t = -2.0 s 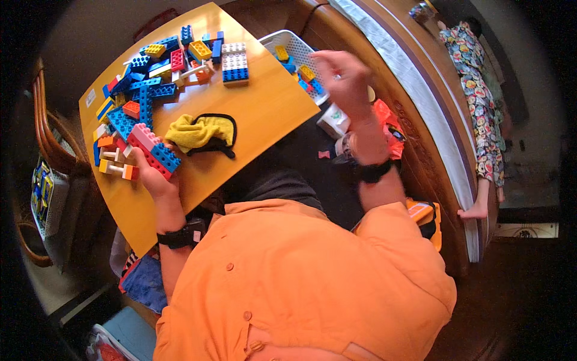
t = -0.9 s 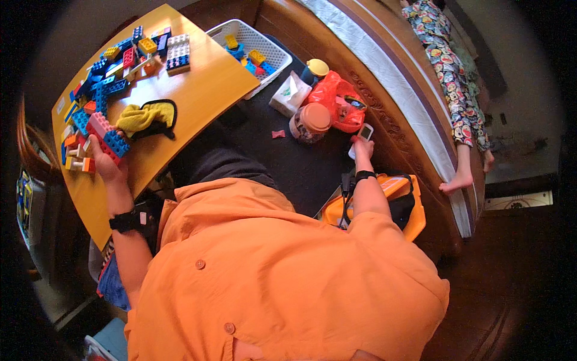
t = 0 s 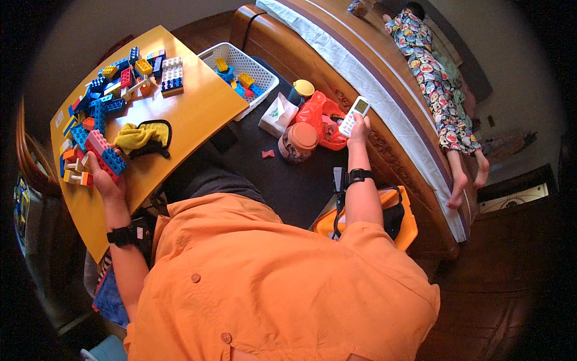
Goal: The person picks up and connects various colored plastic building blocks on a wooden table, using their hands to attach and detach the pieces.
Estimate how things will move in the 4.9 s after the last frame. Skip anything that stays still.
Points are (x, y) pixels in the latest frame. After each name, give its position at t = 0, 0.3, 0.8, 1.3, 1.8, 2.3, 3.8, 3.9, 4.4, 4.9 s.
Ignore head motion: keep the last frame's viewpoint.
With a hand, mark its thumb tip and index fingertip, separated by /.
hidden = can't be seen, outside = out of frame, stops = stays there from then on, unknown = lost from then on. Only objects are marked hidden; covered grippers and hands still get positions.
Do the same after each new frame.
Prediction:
yellow cloth with black trim: (143, 138) (143, 138) (143, 138) (143, 138) (143, 138) (143, 138) (125, 163) (132, 164) (119, 122) (121, 149)
white remote control: (354, 116) (356, 118) (369, 144) (327, 162) (327, 164) hidden hidden hidden hidden hidden
left hand: (91, 152)/(105, 141) (92, 151)/(103, 137) (90, 151)/(102, 135) (91, 151)/(100, 136) (93, 150)/(106, 136) (92, 150)/(110, 135) (99, 153)/(100, 145) (105, 149)/(98, 145) (108, 149)/(119, 134) (100, 155)/(105, 140)
right hand: (356, 112)/(355, 113) (357, 113)/(357, 113) (372, 139)/(370, 140) (333, 150)/(328, 155) (357, 123)/(360, 120) (169, 102)/(166, 93) (130, 173)/(119, 167) (138, 173)/(126, 170) (116, 132)/(112, 120) (122, 161)/(114, 145)

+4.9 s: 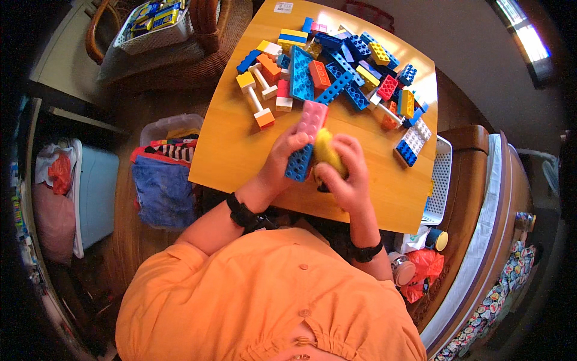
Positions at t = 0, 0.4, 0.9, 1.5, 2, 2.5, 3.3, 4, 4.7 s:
pink, blue and red block stack: (306, 141) (313, 144) (302, 135) (312, 130) (315, 138) (335, 166) (309, 153) (316, 161) (310, 162)
yellow cloth with black trim: (328, 155) (338, 157) (321, 180) (340, 167) (351, 163) (363, 143) (330, 146) (347, 145) (335, 162)
left hand: (308, 138)/(322, 120) (302, 128)/(312, 119) (295, 123)/(314, 121) (300, 128)/(308, 105) (302, 126)/(329, 124) (339, 176)/(343, 142) (310, 127)/(323, 116) (318, 132)/(334, 135) (305, 123)/(328, 125)
right hand: (319, 168)/(328, 146) (331, 162)/(340, 147) (317, 194)/(317, 175) (328, 173)/(342, 164) (347, 170)/(360, 158) (359, 152)/(365, 134) (321, 160)/(328, 145) (340, 153)/(346, 138) (330, 167)/(331, 152)

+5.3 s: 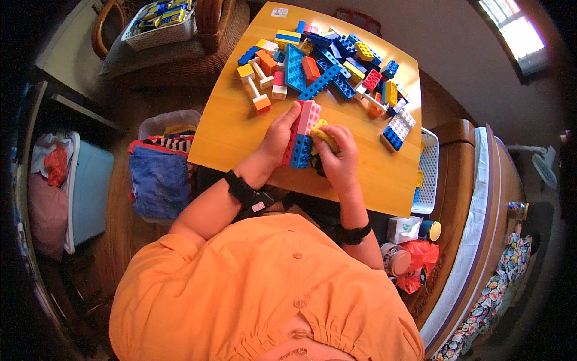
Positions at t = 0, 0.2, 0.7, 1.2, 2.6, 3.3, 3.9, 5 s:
pink, blue and red block stack: (302, 134) (299, 130) (297, 123) (301, 132) (300, 135) (305, 134) (297, 126) (313, 113)
yellow cloth with black trim: (322, 137) (315, 143) (304, 157) (317, 153) (318, 151) (323, 149) (315, 141) (314, 136)
left hand: (294, 101)/(314, 105) (288, 101)/(309, 106) (282, 94)/(304, 104) (289, 99)/(309, 110) (287, 105)/(310, 102) (295, 110)/(314, 112) (287, 101)/(309, 105) (308, 103)/(319, 100)
right hand: (317, 139)/(321, 130) (311, 149)/(316, 137) (298, 170)/(301, 157) (313, 154)/(317, 145) (313, 158)/(316, 148) (317, 149)/(322, 142) (311, 143)/(317, 135) (310, 147)/(308, 136)

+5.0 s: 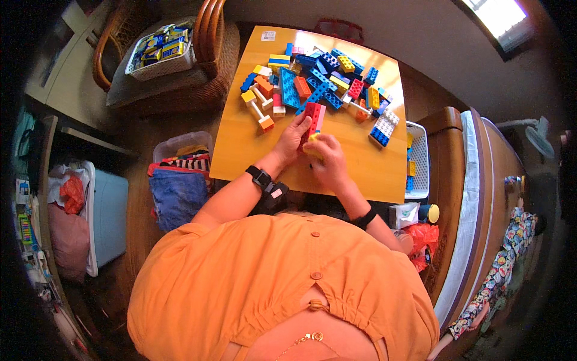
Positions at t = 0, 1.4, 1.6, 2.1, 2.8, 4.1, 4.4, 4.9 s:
pink, blue and red block stack: (312, 125) (311, 132) (309, 130) (309, 127) (315, 141) (363, 150) (356, 148) (343, 146)
yellow cloth with black trim: (315, 144) (323, 131) (318, 144) (316, 137) (336, 120) (339, 136) (355, 138) (345, 133)
left hand: (307, 117)/(316, 113) (312, 118)/(321, 109) (307, 117)/(314, 107) (306, 116)/(314, 108) (314, 124)/(326, 123) (342, 136)/(343, 125) (353, 153)/(361, 139) (344, 146)/(352, 137)
right hand: (312, 153)/(309, 145) (319, 135)/(322, 126) (315, 148)/(317, 139) (315, 146)/(313, 137) (331, 120)/(332, 113) (377, 141)/(365, 135) (352, 137)/(339, 129) (355, 135)/(340, 130)

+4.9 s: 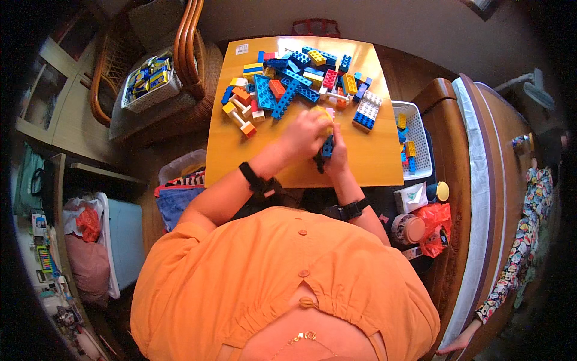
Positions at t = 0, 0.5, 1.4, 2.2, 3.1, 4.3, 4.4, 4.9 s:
pink, blue and red block stack: (328, 137) (326, 124) (321, 152) (338, 127) (334, 134) (325, 125) (328, 127) (332, 131)
yellow cloth with black trim: (323, 123) (327, 139) (313, 119) (330, 147) (327, 144) (318, 155) (318, 156) (321, 134)
left hand: (325, 136)/(330, 125) (329, 147)/(335, 140) (322, 124)/(320, 111) (333, 160)/(337, 146) (329, 153)/(333, 141) (311, 169)/(324, 164) (309, 174)/(323, 168) (323, 139)/(327, 128)
right hand: (337, 124)/(322, 122) (338, 127)/(323, 124) (326, 134)/(313, 131) (346, 125)/(336, 119) (339, 124)/(328, 121) (339, 121)/(331, 118) stops

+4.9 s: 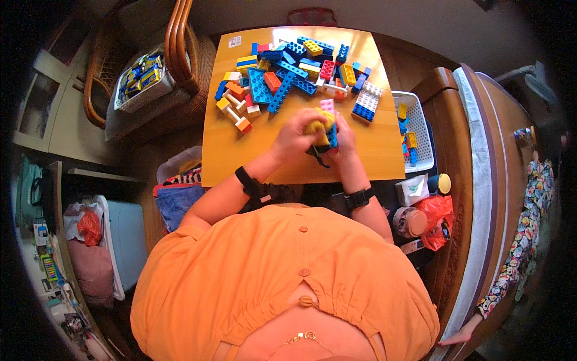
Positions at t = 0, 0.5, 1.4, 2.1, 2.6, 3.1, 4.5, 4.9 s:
pink, blue and red block stack: (330, 124) (328, 136) (333, 132) (341, 122) (343, 132) stops
yellow cloth with black trim: (319, 128) (307, 119) (311, 133) (311, 133) (295, 116) (286, 127) (290, 132) (280, 135)
long narrow blue brick: (280, 93) (280, 93) hidden (290, 114) (281, 117) (285, 110) (276, 122) (276, 117)
left hand: (320, 133)/(324, 122) (314, 113)/(314, 105) (301, 103)/(297, 93) (285, 115)/(289, 101) (276, 112)/(286, 105) (277, 111)/(287, 107) (273, 108)/(280, 99) (272, 109)/(277, 100)
right hand: (340, 112)/(329, 109) (337, 118)/(322, 117) (348, 120)/(334, 115) (329, 120)/(341, 106) (295, 107)/(302, 100) (284, 135)/(285, 125) (283, 140)/(288, 126) (277, 147)/(278, 135)

